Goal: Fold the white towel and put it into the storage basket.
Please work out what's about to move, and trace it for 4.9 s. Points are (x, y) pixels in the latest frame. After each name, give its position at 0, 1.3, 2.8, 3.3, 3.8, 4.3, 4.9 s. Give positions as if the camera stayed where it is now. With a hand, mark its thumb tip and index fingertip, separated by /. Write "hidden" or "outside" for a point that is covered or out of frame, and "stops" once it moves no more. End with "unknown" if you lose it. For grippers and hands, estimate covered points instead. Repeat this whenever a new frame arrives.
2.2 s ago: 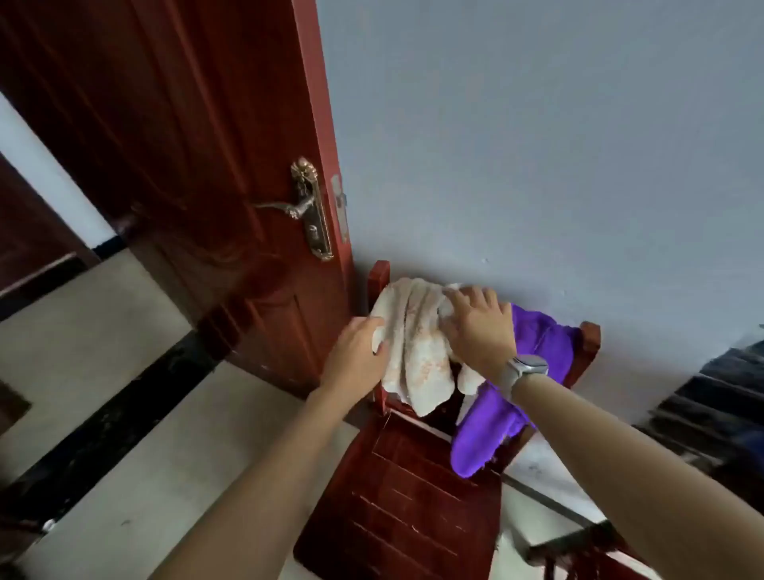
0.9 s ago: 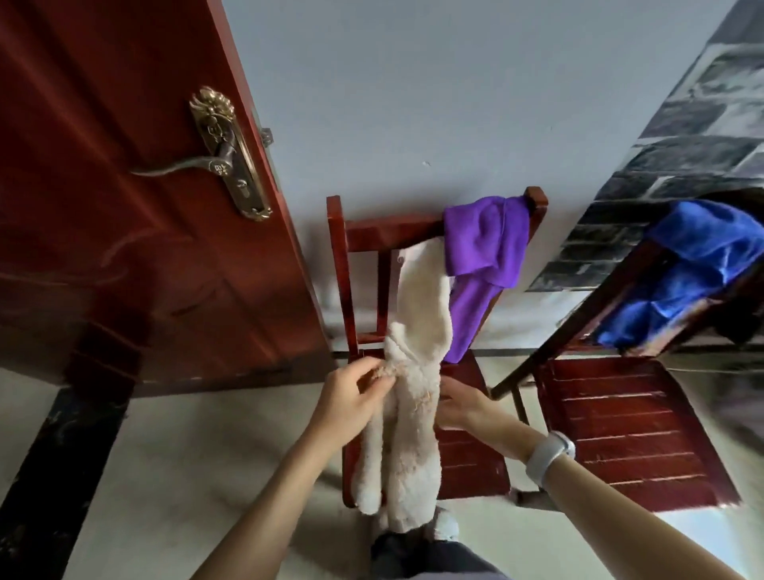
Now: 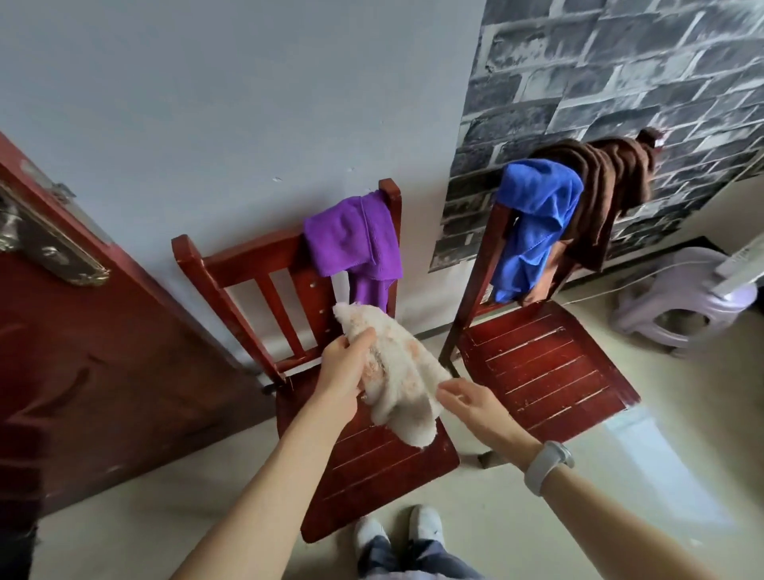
white towel with orange pattern: (396, 373) (416, 386) (396, 461) (400, 458) (363, 365) (360, 426) (364, 439)
left hand: (377, 332)/(378, 330) (396, 344)/(385, 370) (320, 447)/(314, 443) (325, 486)/(325, 460) (261, 400)/(268, 383) (298, 511)/(313, 498) (314, 407)/(308, 390)
right hand: (435, 390)/(434, 382) (444, 307)/(448, 295) (476, 393)/(474, 397) (494, 403)/(477, 414) (447, 340)/(447, 337) (447, 455)/(437, 457) (399, 382)/(395, 369)

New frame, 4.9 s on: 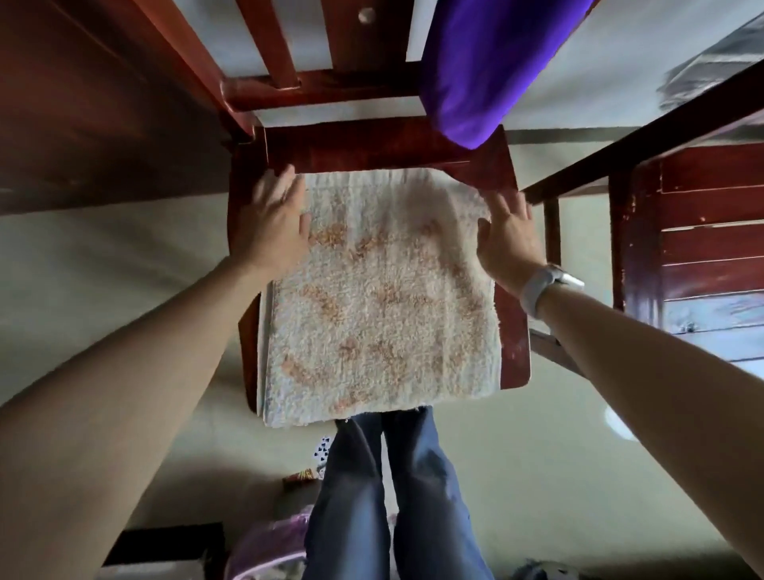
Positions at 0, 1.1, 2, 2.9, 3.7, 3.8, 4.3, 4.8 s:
white towel with orange pattern: (382, 297) (380, 322) (382, 330) (623, 407) hidden hidden (387, 170) (362, 255)
left hand: (303, 209)/(298, 170) (280, 253)/(279, 253) (265, 257)/(270, 250) unknown
right hand: (484, 217)/(484, 186) (483, 244)/(484, 239) (505, 245)/(502, 247) unknown

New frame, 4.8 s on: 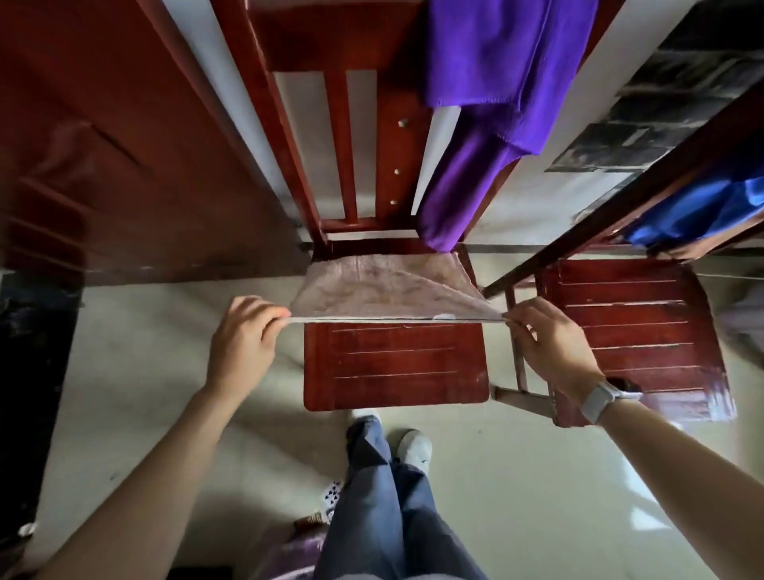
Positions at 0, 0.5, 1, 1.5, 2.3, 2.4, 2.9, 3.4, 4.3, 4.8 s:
white towel with orange pattern: (392, 291) (389, 359) (389, 337) (389, 336) (388, 335) (388, 335) (387, 334) (382, 328) (348, 331) (341, 335)
left hand: (280, 312)/(282, 313) (308, 421)/(314, 422) (312, 308)/(320, 306) (318, 288)/(324, 286) (358, 315)/(355, 293) (357, 314)/(352, 291) (377, 347)/(375, 324) (354, 332)/(357, 325) (329, 353)/(324, 346) (305, 354)/(307, 356)
right hand: (511, 316)/(508, 314) (478, 418)/(475, 418) (469, 319)/(467, 319) (462, 297)/(462, 300) (421, 312)/(419, 292) (447, 306)/(453, 290) (454, 332)/(457, 344) (426, 317)/(430, 314) (339, 293)/(343, 290) (320, 287)/(328, 282)

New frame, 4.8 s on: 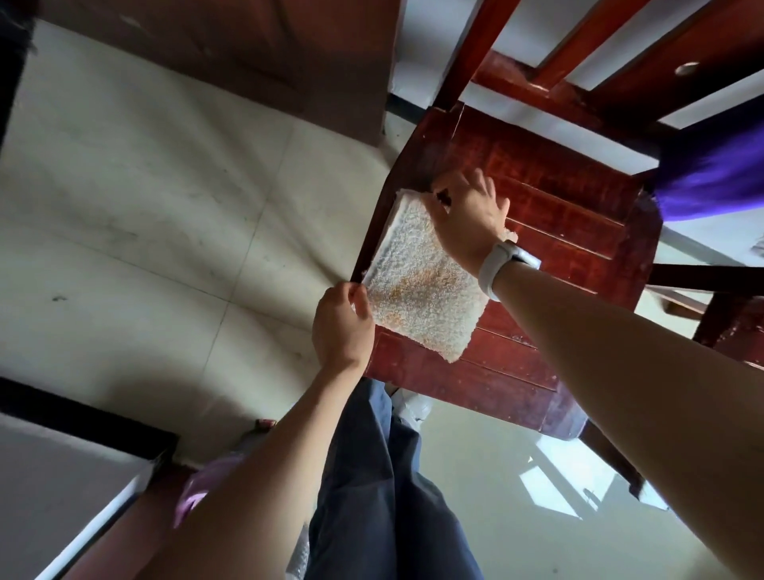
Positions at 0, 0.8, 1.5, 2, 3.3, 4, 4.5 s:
white towel with orange pattern: (424, 277) (443, 272) (495, 287) (495, 291) outside outside outside
left hand: (356, 282)/(355, 283) (392, 263)/(407, 219) (422, 273)/(424, 231) (448, 274)/(457, 241) outside outside outside
right hand: (424, 185)/(435, 179) (462, 290)/(466, 262) (575, 278)/(574, 265) (477, 371)/(478, 338) outside outside outside

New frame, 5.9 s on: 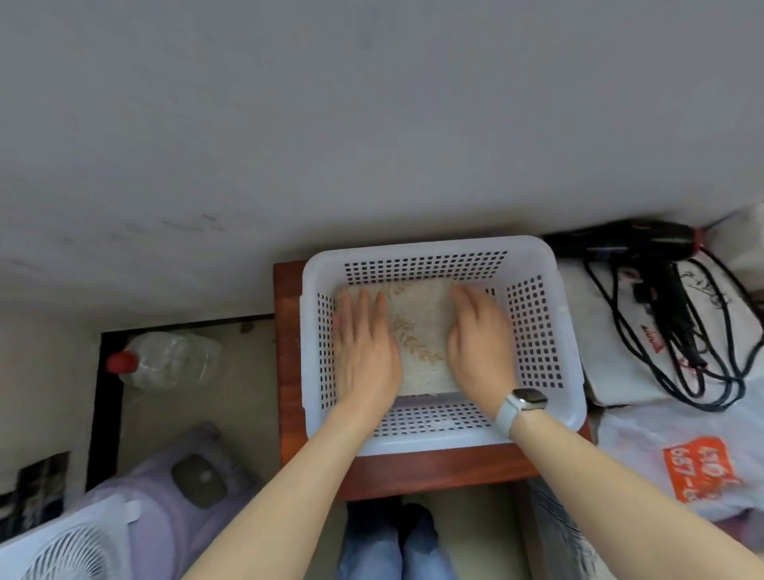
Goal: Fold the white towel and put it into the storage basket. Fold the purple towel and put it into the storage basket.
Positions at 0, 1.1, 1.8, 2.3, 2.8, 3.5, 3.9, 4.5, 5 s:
white towel with orange pattern: (415, 337) (396, 405) hidden hidden hidden hidden hidden hidden hidden
left hand: (385, 330)/(376, 300) (224, 548)/(211, 498) unknown
right hand: (458, 320)/(452, 290) (312, 503)/(294, 474) unknown

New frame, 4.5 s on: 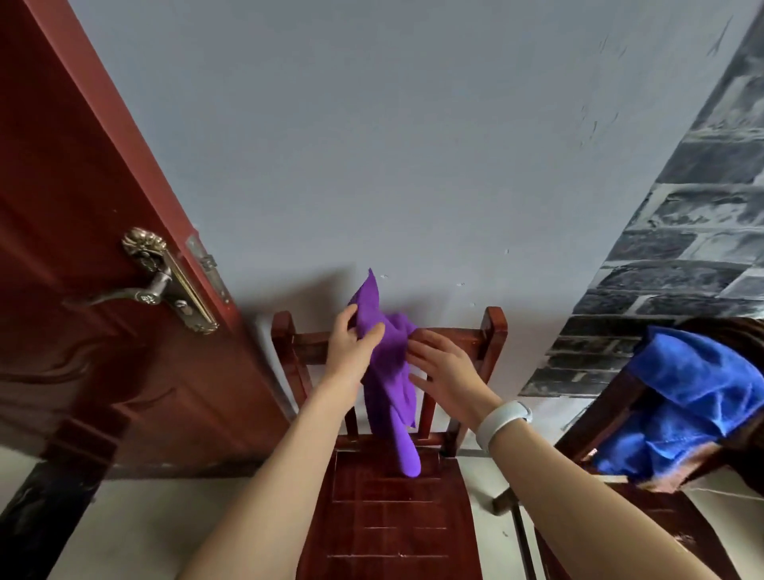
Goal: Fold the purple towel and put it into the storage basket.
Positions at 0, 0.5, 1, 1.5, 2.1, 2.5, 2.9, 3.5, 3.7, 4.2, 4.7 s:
purple towel: (388, 368) (363, 384) (368, 345) (439, 427) outside outside outside (408, 573) (402, 525) (400, 518) (400, 575)
left hand: (383, 328)/(365, 307) (320, 343)/(321, 340) (274, 299)/(283, 296) (347, 401)/(354, 396) outside outside (339, 566)/(351, 564) (302, 505)/(311, 493) (290, 463)/(295, 452) (268, 570)/(302, 542) outside
right hand: (414, 350)/(411, 334) (385, 337)/(383, 351) (426, 294)/(427, 300) (574, 503)/(540, 487) outside outside outside (547, 575)/(536, 554) (530, 513)/(528, 506) outside outside

